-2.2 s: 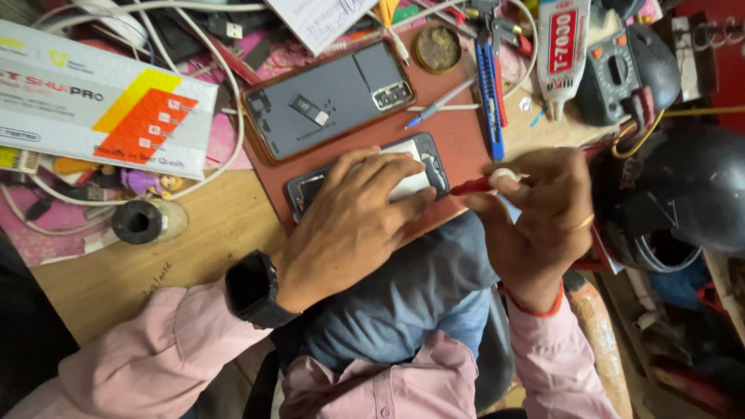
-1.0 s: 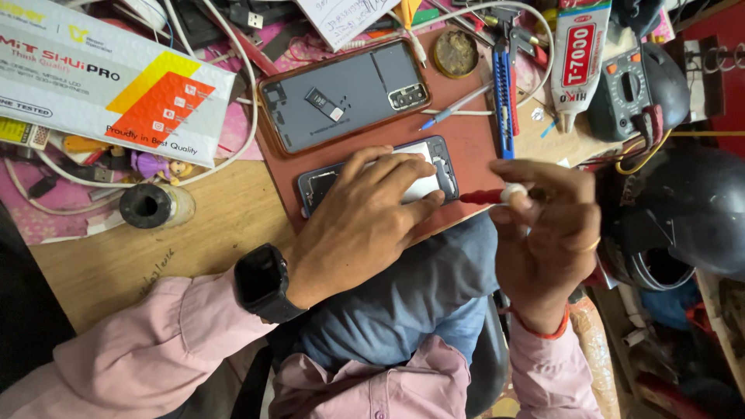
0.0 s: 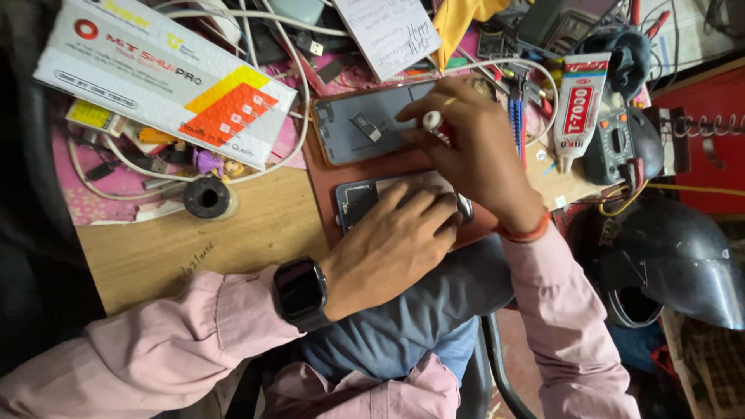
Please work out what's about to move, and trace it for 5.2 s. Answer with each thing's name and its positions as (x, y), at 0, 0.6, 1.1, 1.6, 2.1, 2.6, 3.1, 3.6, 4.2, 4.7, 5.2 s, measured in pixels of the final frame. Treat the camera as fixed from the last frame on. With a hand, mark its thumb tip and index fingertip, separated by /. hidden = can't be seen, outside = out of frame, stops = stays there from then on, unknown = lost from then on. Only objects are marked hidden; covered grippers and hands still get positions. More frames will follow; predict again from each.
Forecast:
red precision screwdriver with white cap: (438, 129) (414, 126) (394, 123) (485, 155) (495, 202) (498, 213) (499, 208) (493, 210) (490, 230) (498, 228) (579, 256)
left hand: (438, 249)/(442, 226) (441, 247)/(447, 223) (439, 247)/(443, 223) (452, 186)/(461, 181) (449, 197)/(457, 197) (456, 208)/(461, 210) (449, 200)/(458, 205) (450, 206)/(455, 204) (444, 196)/(441, 201) (436, 183)/(436, 192) (435, 182)/(434, 190)
right hand: (410, 134)/(407, 112) (401, 128)/(392, 120) (409, 126)/(390, 104) (467, 151)/(469, 146) (466, 193)/(470, 190) (468, 200)/(469, 198) (465, 197)/(466, 193) (464, 196)/(463, 192) (484, 222)/(484, 212) (480, 217)/(479, 211) (556, 231)/(536, 237)

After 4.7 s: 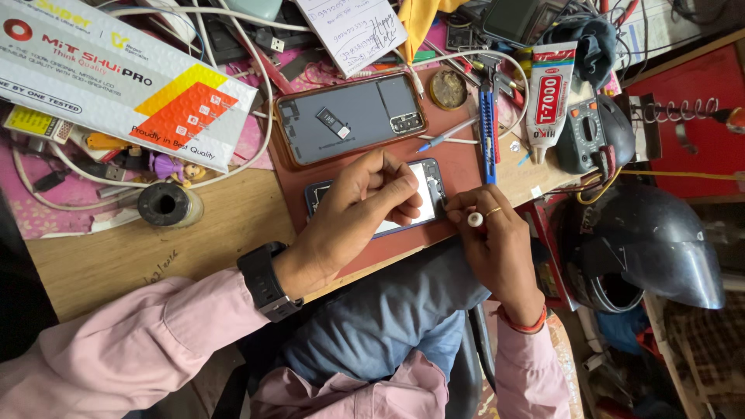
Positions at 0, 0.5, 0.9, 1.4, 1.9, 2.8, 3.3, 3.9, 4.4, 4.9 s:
red precision screwdriver with white cap: (475, 221) (553, 246) (476, 271) (487, 283) (492, 266) (481, 293) (490, 293) (502, 292) (499, 314) (490, 277)
left hand: (409, 178)/(410, 188) (407, 178)/(408, 186) (406, 182)/(411, 191) (430, 211)/(430, 218) (425, 202)/(431, 212) (413, 206)/(420, 215) (427, 223)/(430, 229) (411, 209)/(419, 215) (424, 220)/(425, 219) (413, 206)/(419, 211)
right hand: (457, 212)/(456, 205) (530, 221)/(512, 229) (420, 238)/(432, 222) (447, 249)/(439, 242) (473, 235)/(445, 242) (440, 255)/(435, 242) (458, 257)/(441, 267) (464, 254)/(458, 241) (459, 241)/(472, 238) (462, 247)/(460, 250)

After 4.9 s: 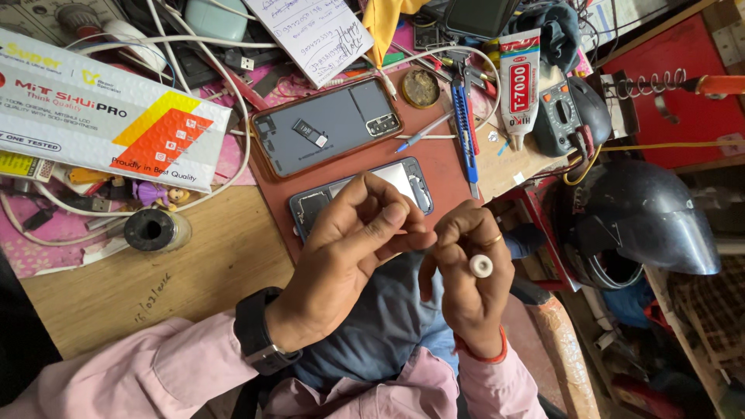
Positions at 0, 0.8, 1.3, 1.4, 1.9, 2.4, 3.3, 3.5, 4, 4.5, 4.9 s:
red precision screwdriver with white cap: (478, 267) (567, 267) (502, 214) (509, 215) (496, 207) (496, 206) (495, 211) (496, 206) (467, 200) (475, 198) (470, 195)
left hand: (394, 206)/(401, 209) (407, 204)/(408, 209) (412, 229)/(411, 220) (413, 229)/(413, 217) (413, 230)/(407, 224) (416, 231)/(410, 223) (414, 230)/(410, 223) (415, 232)/(411, 223) (411, 233)/(410, 222) (414, 234)/(410, 222) (415, 238)/(412, 219)
right hand: (449, 241)/(448, 244) (556, 254)/(511, 258) (486, 212)/(532, 205) (489, 210)/(540, 202) (484, 206)/(541, 187) (480, 204)/(536, 184) (480, 208)/(539, 189) (478, 207)/(536, 184) (444, 207)/(478, 167) (448, 195)/(510, 181) (478, 194)/(510, 192)

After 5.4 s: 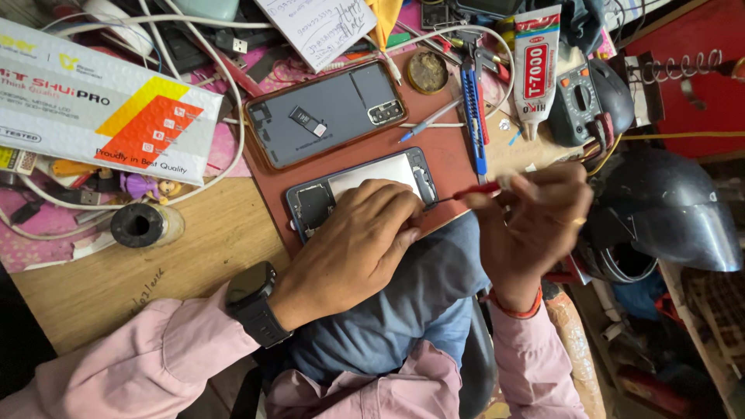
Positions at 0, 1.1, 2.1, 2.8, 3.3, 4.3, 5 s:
red precision screwdriver with white cap: (481, 190) (466, 192) (487, 202) (485, 204) (471, 202) (479, 139) (475, 143)
left hand: (415, 235)/(413, 215) (408, 179)/(407, 173) (408, 205)/(410, 174) (395, 194)/(410, 166) (397, 218)/(407, 184) stops
right hand: (483, 186)/(518, 184) (459, 198)/(500, 192) (485, 213)/(538, 213) (491, 209)/(534, 210) (456, 208)/(515, 202) (452, 157)/(519, 131) (447, 158)/(511, 135)

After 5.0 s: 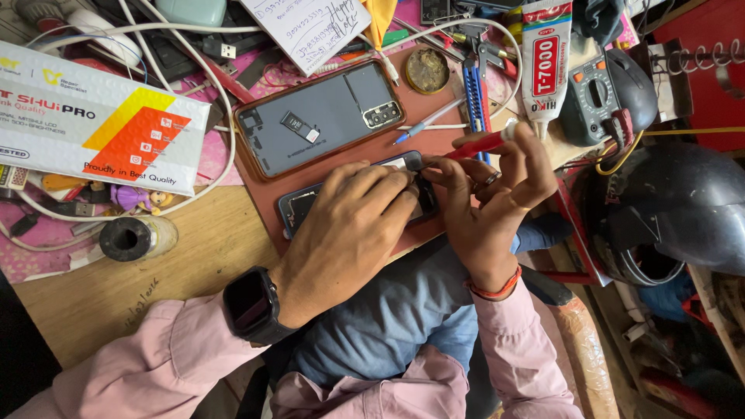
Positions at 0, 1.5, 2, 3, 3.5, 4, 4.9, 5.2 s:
red precision screwdriver with white cap: (477, 145) (469, 155) (468, 153) (412, 113) (386, 109) (343, 111) (463, 183) (462, 183)
right hand: (449, 160)/(515, 138) (486, 139)/(569, 117) (474, 143)/(526, 161) (416, 120)/(417, 103) (365, 122)/(369, 92) (330, 130)/(332, 106) (445, 186)/(453, 178) (442, 187)/(444, 177)

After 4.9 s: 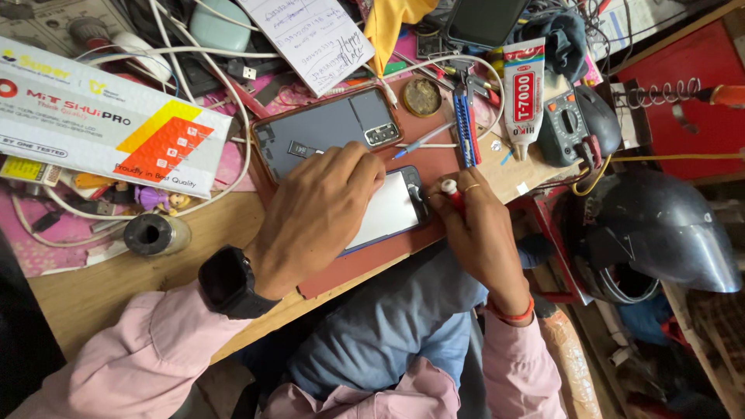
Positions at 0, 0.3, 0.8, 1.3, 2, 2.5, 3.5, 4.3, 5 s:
red precision screwdriver with white cap: (454, 197) (454, 197) (459, 201) (462, 203) (485, 201) (529, 218) (491, 195) stops
left hand: (377, 183)/(371, 178) (376, 187)/(370, 184) (378, 187)/(371, 184) (378, 187)/(370, 184) (392, 244)/(412, 219) (389, 245)/(407, 222) (397, 248)/(410, 223) (389, 243)/(407, 220) (392, 234)/(408, 213)
right hand: (438, 199)/(445, 192) (435, 201)/(436, 191) (435, 202)/(437, 193) (434, 203)/(439, 192) (457, 191)/(454, 190) (567, 204)/(519, 209) (469, 196)/(523, 167) (464, 191)/(514, 161) (469, 191)/(519, 161)

